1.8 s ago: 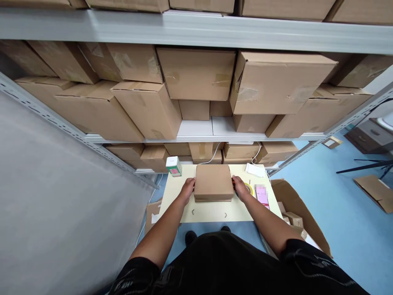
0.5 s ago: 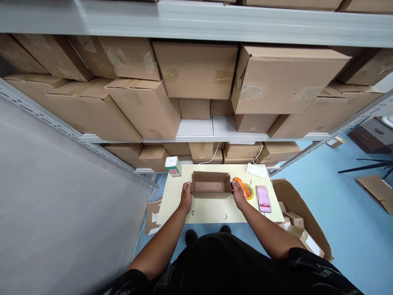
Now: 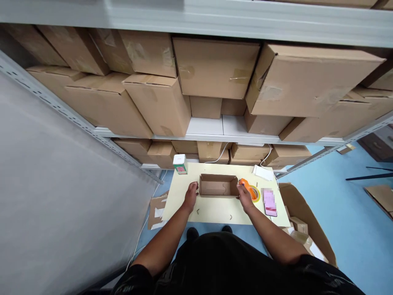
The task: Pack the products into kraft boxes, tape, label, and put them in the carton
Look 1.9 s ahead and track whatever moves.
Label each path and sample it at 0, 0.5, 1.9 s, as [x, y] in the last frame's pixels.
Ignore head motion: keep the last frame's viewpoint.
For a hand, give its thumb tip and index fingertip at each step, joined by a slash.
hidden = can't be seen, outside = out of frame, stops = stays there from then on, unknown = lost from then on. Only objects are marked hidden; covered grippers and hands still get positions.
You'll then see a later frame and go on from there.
small kraft box: [219, 186] [215, 187] outside
left hand: [195, 183]/[198, 184] [200, 190]/[200, 187] outside

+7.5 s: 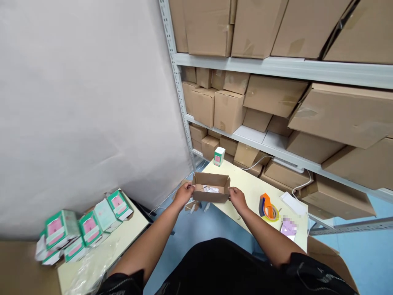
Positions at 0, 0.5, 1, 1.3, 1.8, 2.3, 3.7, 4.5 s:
small kraft box: [211, 188] [222, 182] [231, 178] [232, 179] [232, 178] hidden [232, 177] [231, 176]
green and white product box: [219, 157] [219, 157] [219, 157] [219, 157] [219, 153] [217, 149] [234, 179] [230, 181]
crumpled white filler paper: [211, 189] [221, 184] [230, 179] [230, 180] [230, 180] [230, 180] hidden hidden

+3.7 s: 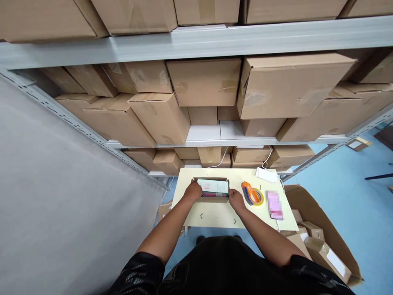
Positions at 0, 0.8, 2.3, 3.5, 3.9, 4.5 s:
small kraft box: [211, 190] [210, 190] [145, 274] outside outside outside
green and white product box: [213, 188] [212, 192] [151, 268] outside outside outside
right hand: [230, 190]/[226, 194] [226, 192]/[224, 192] [156, 249]/[155, 247] outside outside outside

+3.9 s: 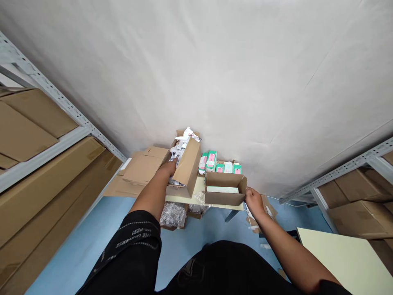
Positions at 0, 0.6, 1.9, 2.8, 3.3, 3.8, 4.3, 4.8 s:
small kraft box: [225, 189] [225, 190] [221, 189] [221, 190] [221, 191] [221, 191] [227, 187] [266, 203]
green and white product box: [222, 190] [223, 192] [217, 190] [217, 191] [217, 192] [220, 191] [224, 188] [261, 203]
crumpled white paper wad: hidden hidden [225, 188] [227, 190] [227, 190] [227, 189] [232, 188] [271, 208]
crumpled white paper piece: hidden hidden hidden hidden hidden [214, 187] [221, 182] [259, 196]
left hand: [180, 172]/[178, 163] [186, 169]/[178, 168] [198, 170]/[200, 163] [170, 181]/[173, 175] [172, 161]/[175, 159] [211, 177]/[213, 175] [211, 179]/[213, 175] [250, 188]/[252, 186]
right hand: [248, 188]/[242, 190] [247, 189]/[242, 192] [243, 187]/[238, 189] [243, 189]/[238, 191] [243, 189]/[238, 190] [245, 189]/[239, 192] [250, 191]/[244, 194] [293, 221]/[285, 216]

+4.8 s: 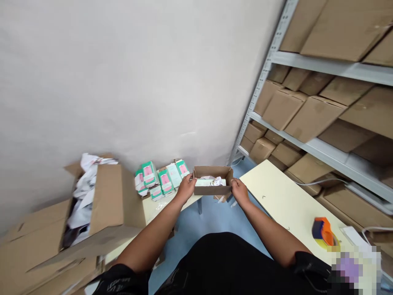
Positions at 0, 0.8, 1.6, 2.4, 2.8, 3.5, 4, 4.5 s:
small kraft box: [212, 180] [289, 184] [295, 186] stops
green and white product box: [210, 183] [288, 185] [292, 184] [296, 184] stops
crumpled white paper wad: [218, 181] [304, 187] [304, 186] [308, 182] stops
crumpled white paper piece: [207, 178] [277, 181] [287, 184] stops
left hand: [195, 178]/[197, 174] [275, 175]/[274, 174] [284, 174]/[284, 174] [284, 182]/[287, 174] [283, 183]/[283, 181] [280, 181]/[282, 181] stops
right hand: [232, 180]/[228, 180] [314, 194]/[304, 194] [312, 200]/[310, 201] [302, 200]/[309, 196] [303, 202]/[310, 195] [302, 202]/[307, 191] [305, 203]/[306, 190] [309, 205]/[309, 190]

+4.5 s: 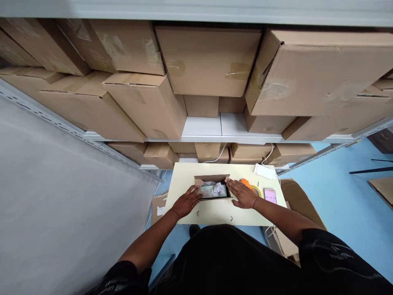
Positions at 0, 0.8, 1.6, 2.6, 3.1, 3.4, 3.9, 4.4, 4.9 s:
orange and blue tape dispenser: [251, 188] [251, 188] [251, 188] [250, 190] [249, 184] [224, 184] [217, 185] [214, 187] [219, 187]
left hand: [198, 200]/[203, 196] [199, 201]/[203, 196] [203, 191]/[201, 184] unknown
right hand: [233, 200]/[224, 186] [234, 203]/[225, 195] [230, 194]/[233, 192] [245, 194]/[248, 193] [250, 190]/[251, 193] [223, 183]/[233, 188] [215, 185]/[225, 187] [210, 187]/[222, 189] [215, 186]/[226, 190]

